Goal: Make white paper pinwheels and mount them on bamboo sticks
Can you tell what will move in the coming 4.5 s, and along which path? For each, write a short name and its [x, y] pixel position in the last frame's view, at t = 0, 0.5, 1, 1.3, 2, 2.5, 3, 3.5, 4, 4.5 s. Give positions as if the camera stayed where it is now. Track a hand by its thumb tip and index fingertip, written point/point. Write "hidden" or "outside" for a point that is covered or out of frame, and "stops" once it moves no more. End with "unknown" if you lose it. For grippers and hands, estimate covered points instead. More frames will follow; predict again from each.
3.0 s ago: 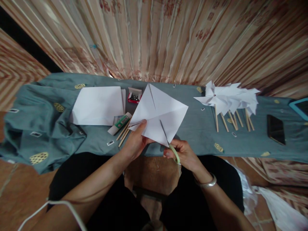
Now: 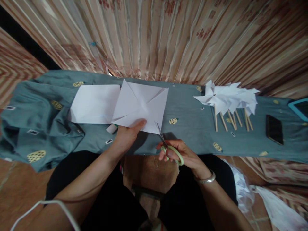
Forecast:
white paper square with diagonal slits: [141, 107] [141, 108] [141, 108] [141, 108] [147, 111] [150, 112] stops
left hand: [147, 120]/[139, 108] [147, 120]/[139, 109] [147, 119]/[139, 108] [146, 119]/[139, 108] [151, 125]/[145, 113] [151, 127]/[146, 115] stops

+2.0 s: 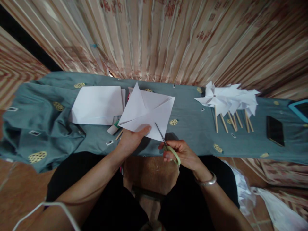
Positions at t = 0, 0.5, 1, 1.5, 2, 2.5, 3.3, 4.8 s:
scissors with light green handles: [167, 146] [167, 147] [167, 147] [167, 146] [167, 146] [167, 145] [167, 146] [187, 133]
right hand: [162, 155]/[160, 151] [164, 156]/[159, 152] [164, 155]/[159, 153] [162, 155]/[159, 152] [161, 154]/[161, 153] [162, 154]/[160, 152] [161, 153]/[166, 155] [188, 139]/[191, 128]

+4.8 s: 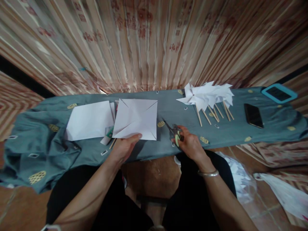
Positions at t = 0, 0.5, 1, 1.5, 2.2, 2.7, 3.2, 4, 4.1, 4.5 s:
white paper square with diagonal slits: hidden [140, 136] [147, 132] stops
scissors with light green handles: [174, 132] [179, 129] [176, 123] [162, 143] [180, 119] stops
green and white glue stick: [109, 133] [109, 133] [109, 133] [109, 133] [109, 133] [109, 133] [109, 133] [135, 140] [138, 150] [157, 153]
white glue stick cap: [104, 141] [104, 141] [104, 141] [104, 141] [104, 141] [104, 141] [104, 141] [125, 150] [128, 152] [141, 162]
right hand: [175, 137]/[177, 127] [181, 132]/[185, 125] [177, 126]/[181, 121] [163, 144]/[161, 134] [179, 128]/[176, 124] [159, 142]/[157, 133] [134, 133]/[129, 129] [132, 143]/[131, 138] [137, 154]/[135, 149] [156, 154]/[154, 152]

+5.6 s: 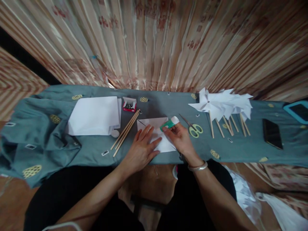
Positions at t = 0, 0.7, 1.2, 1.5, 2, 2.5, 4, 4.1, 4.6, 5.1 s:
green and white glue stick: [169, 124] [163, 125] [162, 126] [160, 126] [159, 130] [160, 131] [162, 127] [162, 127] [159, 128] [159, 130]
right hand: [163, 128]/[165, 128] [156, 132]/[159, 129] [156, 131]/[159, 129] [154, 132]/[157, 130] [154, 134]/[155, 132] [154, 137]/[156, 133] [157, 133]/[159, 130] [156, 133]/[158, 130] [153, 133]/[156, 131] [154, 136]/[155, 133]

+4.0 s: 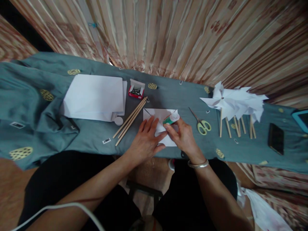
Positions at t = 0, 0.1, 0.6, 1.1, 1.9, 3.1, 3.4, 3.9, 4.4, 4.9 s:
green and white glue stick: [171, 119] [171, 119] [168, 120] [168, 122] [193, 115] [170, 133] [167, 135] [155, 142] [124, 117] [123, 115]
white glue stick cap: [118, 120] [118, 120] [118, 120] [118, 120] [118, 120] [144, 133] [148, 135] [138, 147] [111, 124] [112, 123]
left hand: [163, 146]/[167, 133] [163, 146]/[167, 133] [163, 146]/[166, 134] [163, 146]/[165, 134] [164, 146]/[167, 127] [148, 141]/[145, 127] [151, 144]/[149, 131] [148, 151]/[149, 140] [120, 124]/[120, 115] [152, 148]/[156, 142]
right hand: [165, 125]/[167, 122] [164, 125]/[166, 122] [162, 125]/[164, 122] [162, 128]/[163, 125] [191, 116]/[190, 115] [171, 139]/[169, 129] [165, 143]/[165, 131] [152, 148]/[154, 140] [175, 133]/[171, 130] [163, 149]/[160, 139]

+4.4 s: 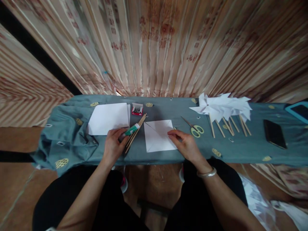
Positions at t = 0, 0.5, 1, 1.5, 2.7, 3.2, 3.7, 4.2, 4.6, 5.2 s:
left hand: [128, 135]/[128, 129] [154, 152]/[157, 147] [160, 151]/[162, 146] [158, 151]/[161, 148] [159, 155]/[165, 150] [159, 156]/[166, 150] [160, 155]/[166, 149] stops
right hand: [169, 137]/[167, 135] [163, 152]/[160, 144] [174, 145]/[171, 138] [180, 145]/[173, 138] [167, 147]/[166, 144] [168, 148]/[165, 145] [168, 147]/[165, 144] [167, 149]/[163, 143] stops

